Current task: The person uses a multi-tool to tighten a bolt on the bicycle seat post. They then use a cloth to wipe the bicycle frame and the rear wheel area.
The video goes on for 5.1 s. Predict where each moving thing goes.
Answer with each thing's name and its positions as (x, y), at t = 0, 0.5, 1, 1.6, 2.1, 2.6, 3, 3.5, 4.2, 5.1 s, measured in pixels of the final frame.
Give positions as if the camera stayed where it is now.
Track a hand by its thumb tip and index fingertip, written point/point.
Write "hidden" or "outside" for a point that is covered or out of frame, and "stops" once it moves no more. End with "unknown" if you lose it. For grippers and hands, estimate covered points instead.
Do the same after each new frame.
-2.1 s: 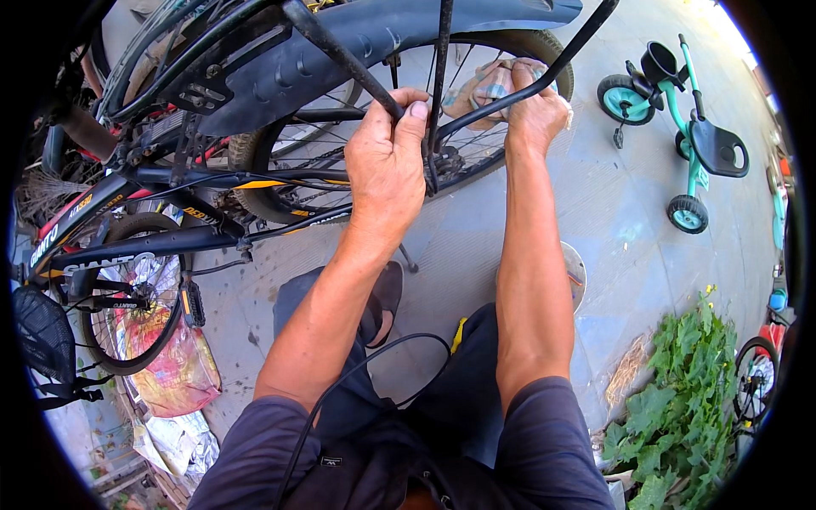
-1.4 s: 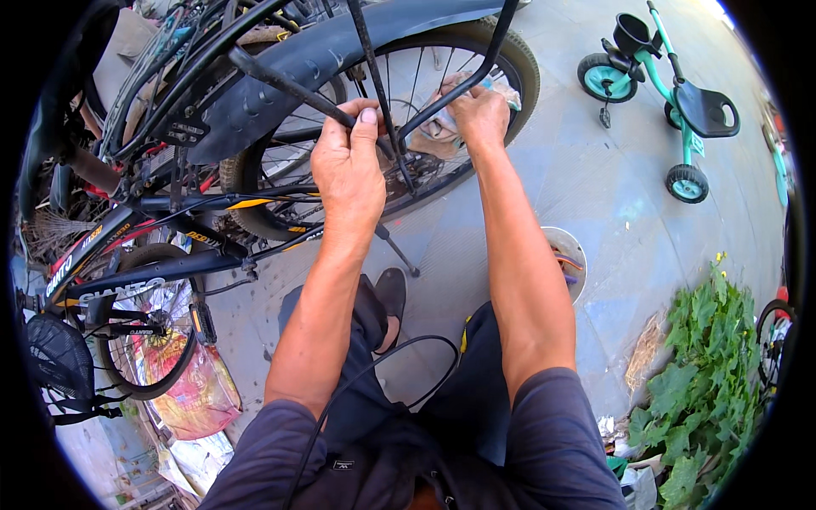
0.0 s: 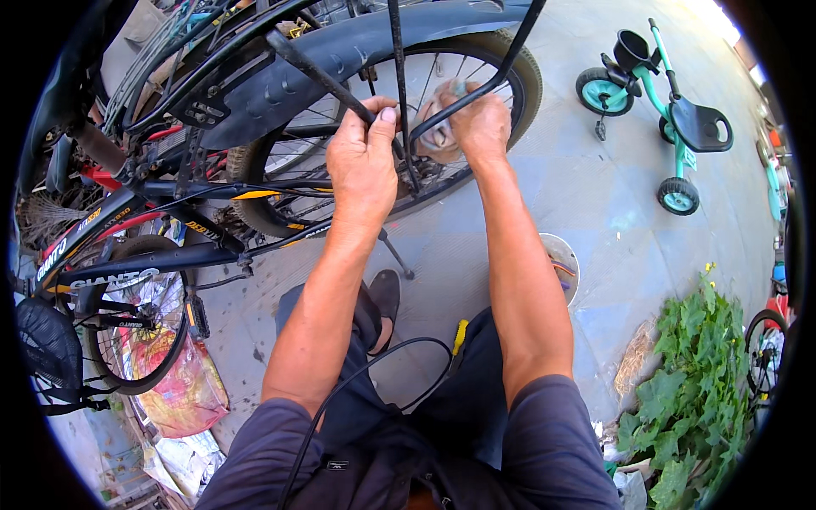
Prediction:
crumpled plaid cloth rag: (446, 120) (485, 105) (475, 108) (450, 146) (480, 112) (445, 143) (467, 121) (513, 109) (501, 116) (478, 132)
right hand: (447, 100)/(459, 99) (506, 79)/(512, 92) (492, 75)/(506, 87) (447, 119)/(465, 129) (494, 78)/(499, 89) (444, 123)/(455, 126) (479, 101)/(497, 101) (517, 92)/(531, 94) (513, 99)/(520, 102) (471, 104)/(486, 111)

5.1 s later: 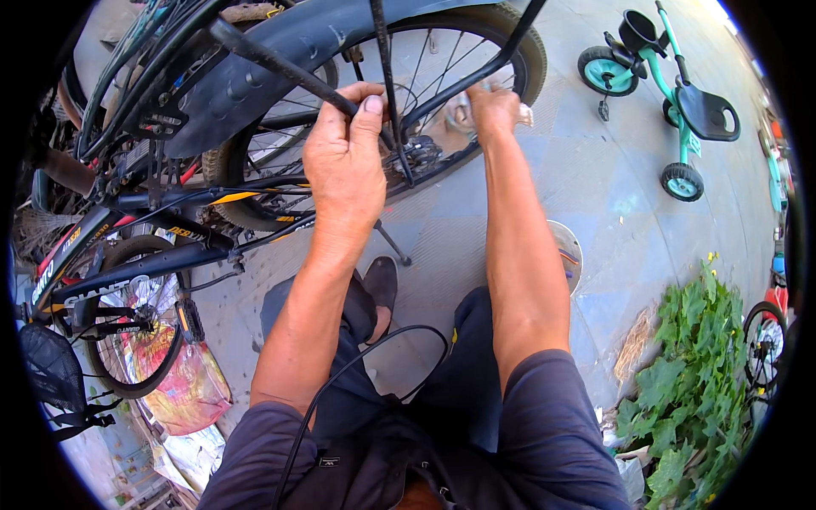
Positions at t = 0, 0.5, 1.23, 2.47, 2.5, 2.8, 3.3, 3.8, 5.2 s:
crumpled plaid cloth rag: (474, 112) (494, 90) (507, 112) (463, 138) (464, 134) (486, 109) (458, 140) (502, 134) (491, 118)
left hand: (373, 100)/(378, 93) (374, 100)/(378, 91) (375, 96)/(381, 89) (369, 94)/(377, 91) (368, 94)/(377, 91) (372, 98)/(377, 89) (375, 95)/(381, 90) (378, 94)/(383, 93) (356, 99)/(358, 92)
right hand: (466, 82)/(483, 89) (507, 65)/(512, 74) (528, 93)/(536, 105) (467, 103)/(480, 113) (473, 98)/(485, 110) (502, 80)/(514, 91) (446, 125)/(461, 128) (512, 113)/(524, 115) (490, 108)/(488, 92)

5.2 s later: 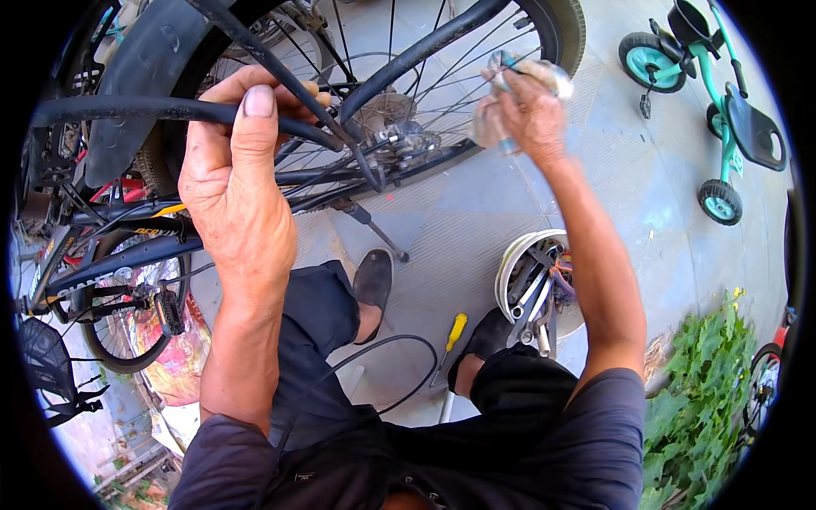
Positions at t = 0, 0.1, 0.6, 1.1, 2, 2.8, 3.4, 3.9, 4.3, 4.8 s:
crumpled plaid cloth rag: (513, 102) (539, 96) (538, 110) (534, 106) (457, 128) (472, 107) (525, 124) (522, 117) (508, 130) (523, 105)
right hand: (513, 89)/(511, 69) (529, 83)/(527, 64) (534, 103)/(540, 82) (520, 109)/(520, 88) (463, 132)/(454, 109) (469, 101)/(468, 78) (534, 116)/(541, 100) (532, 103)/(533, 85) (515, 120)/(513, 103) (547, 83)/(533, 79)

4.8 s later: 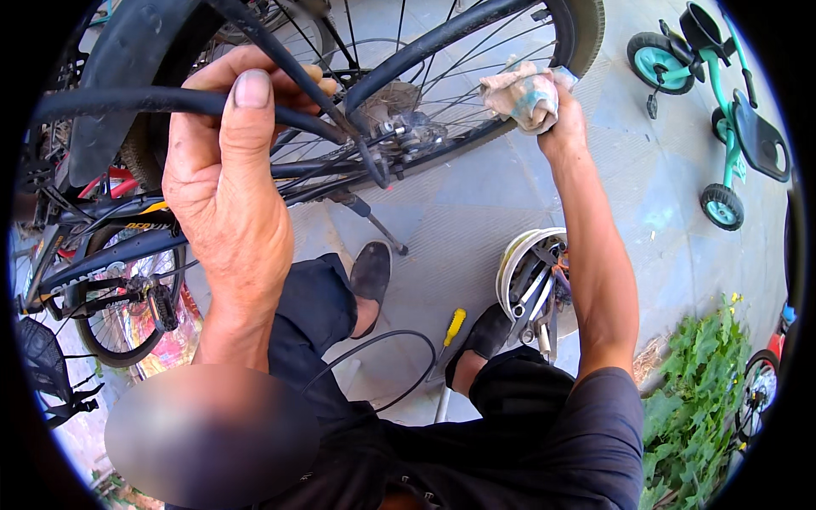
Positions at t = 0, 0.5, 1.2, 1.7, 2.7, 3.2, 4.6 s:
crumpled plaid cloth rag: (527, 97) (524, 99) (517, 93) (522, 136) (432, 188) (413, 207) (427, 185)
left hand: (244, 87)/(265, 51) (246, 87)/(268, 50) (233, 88)/(256, 53) (235, 82)/(261, 47) (254, 67)/(271, 47) (245, 65)/(266, 41) (244, 67)/(265, 43)
right hand: (552, 76)/(538, 72) (559, 80)/(530, 69) (538, 64)/(529, 69) (514, 105)/(521, 93) (429, 166)/(422, 131) (411, 184)/(399, 155) (432, 176)/(420, 134)

